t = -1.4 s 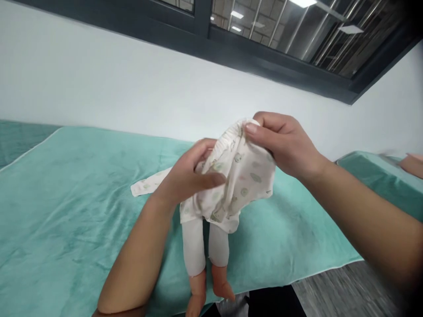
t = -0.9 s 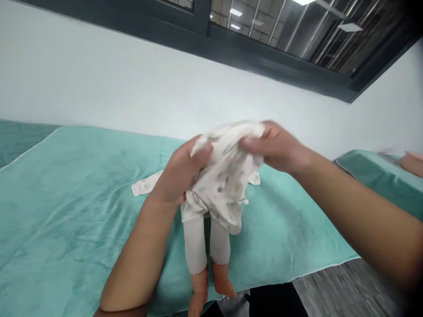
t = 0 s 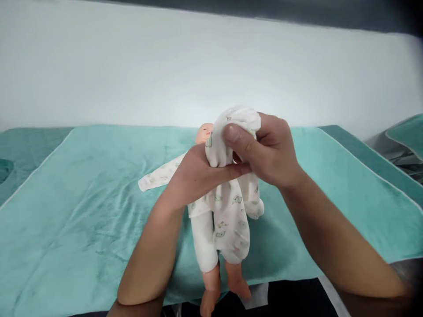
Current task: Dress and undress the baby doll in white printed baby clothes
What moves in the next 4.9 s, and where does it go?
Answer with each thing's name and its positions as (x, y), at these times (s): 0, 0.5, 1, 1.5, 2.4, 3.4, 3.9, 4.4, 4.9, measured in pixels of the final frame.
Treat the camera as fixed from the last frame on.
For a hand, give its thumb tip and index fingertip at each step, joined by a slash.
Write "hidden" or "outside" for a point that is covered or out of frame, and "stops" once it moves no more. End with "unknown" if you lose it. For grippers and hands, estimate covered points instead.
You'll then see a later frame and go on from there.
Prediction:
white printed baby pants: (233, 180) (226, 165) (232, 187) hidden hidden hidden hidden outside outside
left hand: (246, 169)/(236, 159) (223, 134)/(226, 143) (237, 186)/(229, 184) unknown
right hand: (221, 126)/(231, 154) (244, 146)/(245, 153) (260, 155)/(262, 174) unknown

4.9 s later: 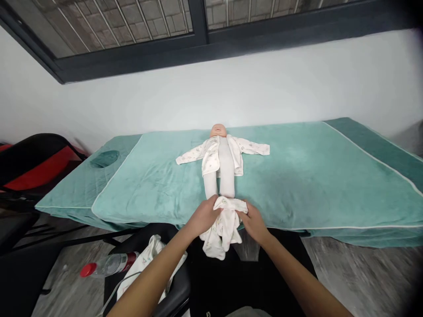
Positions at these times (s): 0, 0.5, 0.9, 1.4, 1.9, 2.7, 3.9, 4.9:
white printed baby pants: (223, 226) (226, 195) (224, 192) (225, 185) (223, 182) (220, 183) (222, 209) (216, 200)
left hand: (223, 207)/(225, 204) (223, 175)/(223, 174) (212, 163)/(210, 165) (213, 162)/(207, 155) (214, 169)/(213, 165) (210, 163)/(209, 161) (208, 211)/(202, 208) (195, 170)/(197, 178)
right hand: (236, 209)/(233, 206) (240, 177)/(238, 175) (243, 175)/(241, 171) (222, 166)/(222, 168) (219, 155)/(214, 157) (219, 171)/(214, 173) (212, 196)/(211, 195) (215, 171)/(213, 176)

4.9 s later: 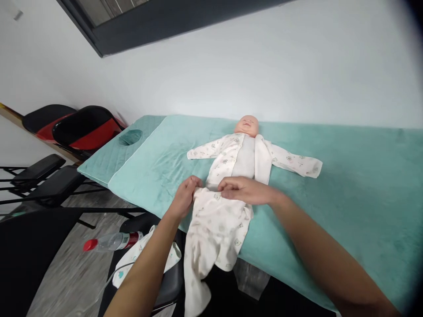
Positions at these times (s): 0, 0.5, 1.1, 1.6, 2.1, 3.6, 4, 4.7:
white printed baby pants: (215, 233) (221, 223) (221, 223) (220, 224) (218, 219) (213, 198) (213, 195) (213, 193)
baby doll: (241, 169) (241, 169) (241, 169) (241, 169) (241, 169) (228, 154) stops
white printed baby shirt: (231, 157) (232, 156) (237, 157) (268, 154) stops
left hand: (199, 179)/(201, 188) (229, 181)/(225, 165) (192, 160)/(191, 159) (214, 192)/(215, 193) (209, 179)/(213, 173) (223, 146)/(222, 147) (221, 156)/(218, 157) (218, 150)/(219, 152)
right hand: (220, 194)/(219, 195) (257, 157)/(260, 156) (283, 157)/(286, 162) (227, 194)/(231, 192) (236, 188)/(240, 189) (237, 155)/(245, 160) (244, 172)/(248, 171) (245, 168)/(252, 174)

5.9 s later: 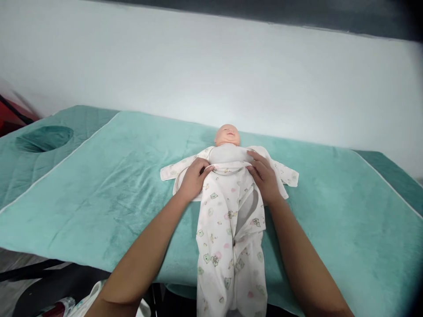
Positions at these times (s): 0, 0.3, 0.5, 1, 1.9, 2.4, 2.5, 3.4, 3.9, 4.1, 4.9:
white printed baby pants: (230, 233) (230, 230) (237, 227) (237, 236) (231, 224) (234, 229) (231, 228) (226, 234) (227, 225) stops
left hand: (214, 167)/(210, 173) (211, 160)/(207, 166) (211, 162)/(208, 165) (209, 194)/(215, 191) (211, 181)/(209, 176) (210, 178)/(206, 173) (209, 175)/(207, 171) (215, 166)/(217, 169) (207, 155)/(203, 162) (205, 161)/(206, 163) (204, 178)/(202, 174)
right hand: (250, 168)/(244, 166) (241, 158)/(241, 162) (239, 155)/(243, 158) (255, 180)/(256, 178) (251, 178)/(258, 182) (255, 178)/(255, 173) (258, 173)/(256, 171) (237, 175)/(242, 176) (220, 151)/(226, 153) (237, 157)/(242, 159) (248, 179)/(244, 174)

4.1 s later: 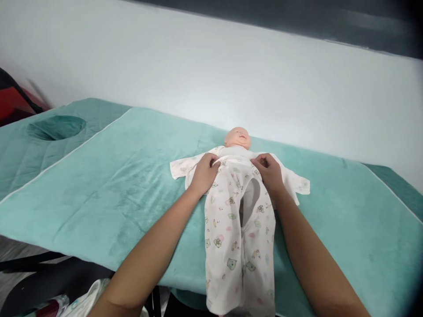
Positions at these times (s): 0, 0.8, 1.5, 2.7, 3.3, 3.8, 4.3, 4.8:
white printed baby pants: (238, 229) (240, 228) (239, 231) (243, 220) (241, 218) (239, 221) (242, 217) (238, 216)
baby doll: (236, 176) (240, 174) (238, 174) (241, 169) (237, 171) (237, 171) stops
left hand: (218, 162)/(219, 163) (217, 178)/(215, 174) (216, 163)/(220, 161) (227, 152)/(222, 156) (214, 151)/(213, 154) (213, 178)/(218, 173) (222, 168)/(215, 167) (220, 169)/(218, 166)
right hand: (251, 160)/(255, 162) (262, 183)/(257, 178) (263, 170)/(262, 169) (265, 163)/(262, 169) (248, 151)/(251, 157) (257, 172)/(256, 174) (256, 166)/(254, 167) (256, 166)/(257, 166)

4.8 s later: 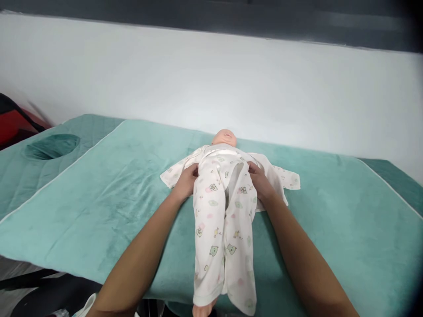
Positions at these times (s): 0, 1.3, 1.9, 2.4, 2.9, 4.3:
white printed baby pants: (225, 225) (219, 225) (218, 226) (216, 225) (218, 225) (223, 240)
left hand: (206, 177)/(205, 174) (196, 168)/(201, 160) (213, 173)/(214, 175) (195, 165)/(196, 168) (201, 165)/(203, 166) outside
right hand: (242, 172)/(244, 172) (238, 168)/(239, 168) (224, 153)/(224, 155) (218, 153)/(220, 154) (239, 163)/(239, 164) outside

